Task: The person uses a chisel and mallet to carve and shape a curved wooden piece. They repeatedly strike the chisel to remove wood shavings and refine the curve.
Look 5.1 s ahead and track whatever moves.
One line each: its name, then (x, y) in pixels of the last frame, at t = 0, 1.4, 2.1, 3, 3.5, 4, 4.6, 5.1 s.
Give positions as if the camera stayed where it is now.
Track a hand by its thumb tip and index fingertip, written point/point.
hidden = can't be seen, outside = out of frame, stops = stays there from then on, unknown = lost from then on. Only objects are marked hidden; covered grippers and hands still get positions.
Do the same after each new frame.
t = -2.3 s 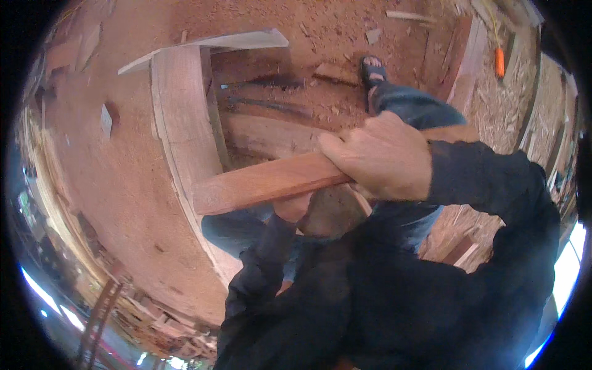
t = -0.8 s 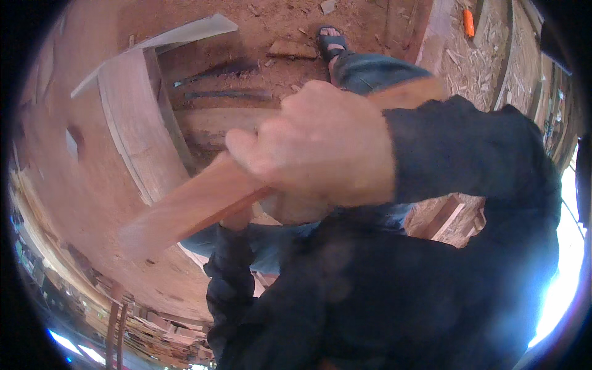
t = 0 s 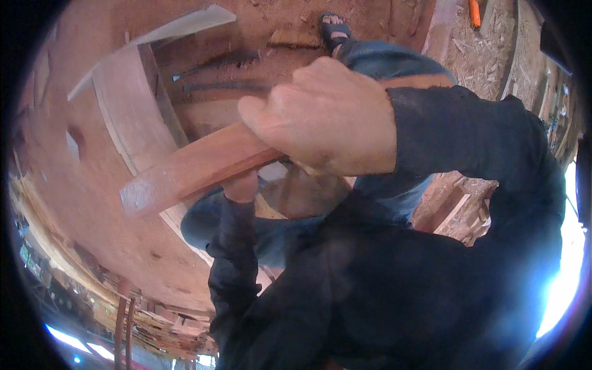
long reddish wooden mallet bar: (254, 143) (274, 146) (203, 109) (191, 68) (194, 43) (273, 75) (235, 126) (247, 135)
chisel with faceted wooden handle: hidden hidden (219, 167) (237, 165) (239, 158) (228, 125) hidden hidden
left hand: (251, 154)/(232, 138) (261, 147)/(255, 143) (246, 149)/(237, 142) (254, 148)/(252, 147) (262, 148)/(250, 134) (232, 106)/(232, 110) (267, 149)/(257, 141) (256, 142)/(253, 137)
right hand: (292, 150)/(283, 122) (306, 145)/(285, 116) (256, 151)/(239, 96) (252, 135)/(230, 92) (266, 132)/(241, 111) (308, 124)/(298, 82) (267, 117)/(237, 89) (287, 139)/(262, 106)

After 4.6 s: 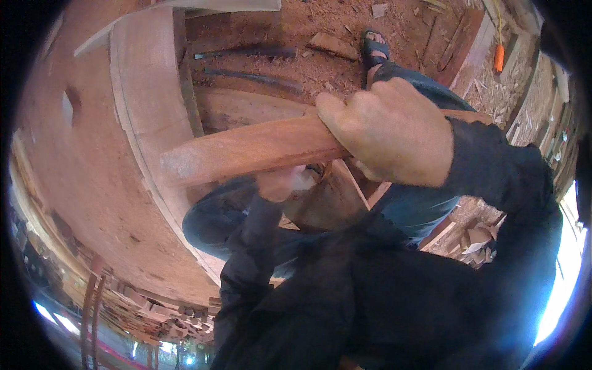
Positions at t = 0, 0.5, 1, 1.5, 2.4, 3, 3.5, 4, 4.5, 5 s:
long reddish wooden mallet bar: (310, 139) (314, 150) (309, 139) (314, 134) (418, 75) (388, 86) (349, 77) (274, 123) (349, 72) (368, 59)
chisel with faceted wooden handle: hidden hidden hidden hidden (281, 107) (285, 142) (293, 167) (277, 147) (259, 126) (248, 103)
left hand: (301, 159)/(293, 149) (292, 149)/(290, 143) (296, 147)/(290, 148) (306, 150)/(301, 146) (296, 110)/(286, 69) (320, 116)/(305, 121) (315, 146)/(307, 149) (279, 154)/(245, 163) (281, 101)/(273, 112) (270, 82)/(269, 93)
right hand: (345, 137)/(326, 98) (355, 164)/(340, 124) (359, 151)/(347, 120) (357, 140)/(348, 111) (400, 120)/(406, 90) (376, 145)/(371, 82) (361, 150)/(335, 33) (337, 180)/(326, 142) (365, 117)/(352, 59) (370, 122)/(379, 92)

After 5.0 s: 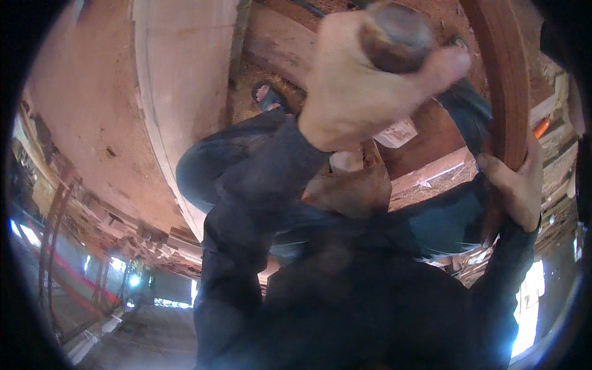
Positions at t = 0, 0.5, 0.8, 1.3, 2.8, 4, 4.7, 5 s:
long reddish wooden mallet bar: (509, 97) (497, 97) (538, 123) (431, 176) (512, 106) (516, 99) (386, 191) (415, 149)
chisel with faceted wooden handle: (388, 51) (418, 60) (425, 95) hidden (389, 133) (364, 96) (374, 123) (377, 132)
left hand: (451, 55)/(430, 61) (475, 84)/(454, 67) (480, 127)/(450, 121) (413, 153)/(410, 156) (451, 141)/(434, 134) (412, 89)/(392, 88) (387, 171)/(398, 144) (415, 97)/(405, 68)
right hand: (483, 157)/(492, 126) (474, 167)/(487, 135) (500, 197)/(512, 151) (478, 205)/(489, 168) (498, 164)/(511, 79) (516, 146)/(536, 83) (444, 225)/(464, 190) (447, 203)/(462, 160)

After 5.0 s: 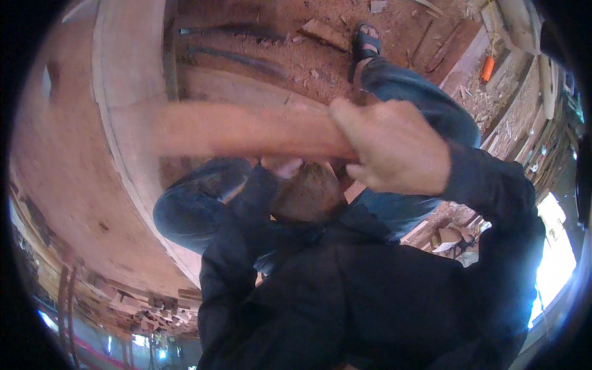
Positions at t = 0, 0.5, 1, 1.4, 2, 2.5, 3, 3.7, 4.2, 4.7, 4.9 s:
long reddish wooden mallet bar: (301, 129) (355, 73) (316, 133) (304, 179) (318, 159) (234, 255) (340, 96) (429, 161) (426, 199) (412, 211) (403, 218)
chisel with faceted wooden handle: (242, 127) (247, 137) (249, 200) (249, 193) (248, 185) (248, 170) (248, 149) (223, 343) (263, 317) (269, 305) (258, 293)
left hand: (296, 93)/(285, 75) (292, 133)/(272, 118) (281, 171)/(255, 151) (286, 181)/(269, 159) (277, 168)/(252, 147) (267, 167)/(245, 151) (256, 132)/(247, 130) (247, 334)/(195, 329) (287, 307)/(278, 304) (287, 295)/(279, 292) (274, 286)/(266, 279)
right hand: (360, 162)/(346, 118) (390, 128)/(381, 80) (387, 181)/(375, 115) (365, 211)/(361, 133) (361, 184)/(375, 128) (332, 239)/(316, 189) (386, 159)/(387, 97) (409, 227)/(418, 183) (401, 251)/(415, 217) (396, 256)/(408, 230) (392, 259)/(403, 235)

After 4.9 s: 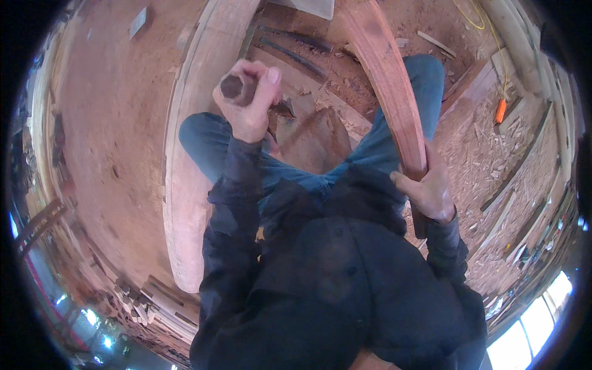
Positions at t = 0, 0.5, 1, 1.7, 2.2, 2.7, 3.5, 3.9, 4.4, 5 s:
long reddish wooden mallet bar: (400, 111) (396, 115) (393, 112) (417, 71) (452, 39) hidden outside (317, 66) (305, 68) (411, 64)
chisel with faceted wooden handle: (252, 94) (255, 94) (256, 107) (262, 84) (267, 83) (275, 76) (290, 75) (289, 82) (287, 91) (242, 89)
left hand: (273, 72)/(268, 80) (276, 70)/(271, 79) (281, 85)/(276, 94) (288, 63)/(282, 75) (294, 65)/(287, 77) (300, 63)/(292, 75) (306, 75)/(297, 74) (304, 67)/(299, 66) (307, 69)/(298, 76) (265, 67)/(257, 75)
right hand: (396, 176)/(407, 150) (394, 181)/(406, 141) (394, 179)/(403, 145) (398, 143)/(410, 94) (401, 114)/(407, 17) (451, 66)/outside (446, 91)/(453, 31) (394, 112)/(387, 67) (372, 109)/(369, 68) (407, 138)/(411, 108)

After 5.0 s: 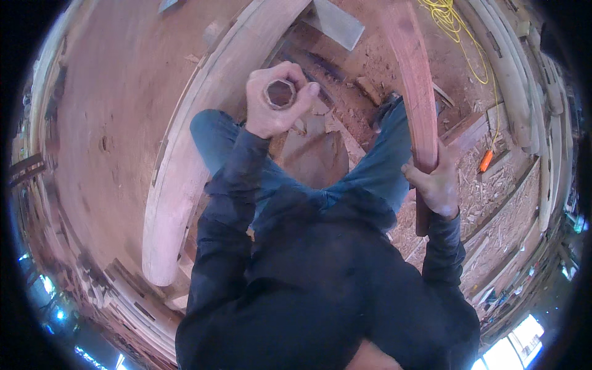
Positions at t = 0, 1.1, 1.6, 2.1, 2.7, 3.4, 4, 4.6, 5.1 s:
long reddish wooden mallet bar: (422, 111) (390, 113) (384, 94) (450, 62) (328, 80) (336, 47) (360, 40) (387, 53) (391, 52)
chisel with faceted wooden handle: (284, 98) (283, 123) (286, 105) (299, 98) (306, 100) (311, 92) (316, 93) (275, 80) (293, 88)
left hand: (310, 85)/(301, 90) (308, 117)/(303, 115) (309, 100)/(298, 90) (322, 97)/(313, 97) (331, 91)/(326, 85) (332, 88)/(322, 92) (335, 92)/(325, 94) (298, 67)/(290, 76) (320, 82)/(309, 88)
right hand: (407, 169)/(414, 146) (391, 174)/(400, 133) (386, 143)/(402, 104) (386, 116)/(396, 61) (397, 110)/(395, 66) (389, 95)/(389, 63) (387, 97)/(396, 70) (404, 122)/(408, 96) (383, 108)/(389, 81)

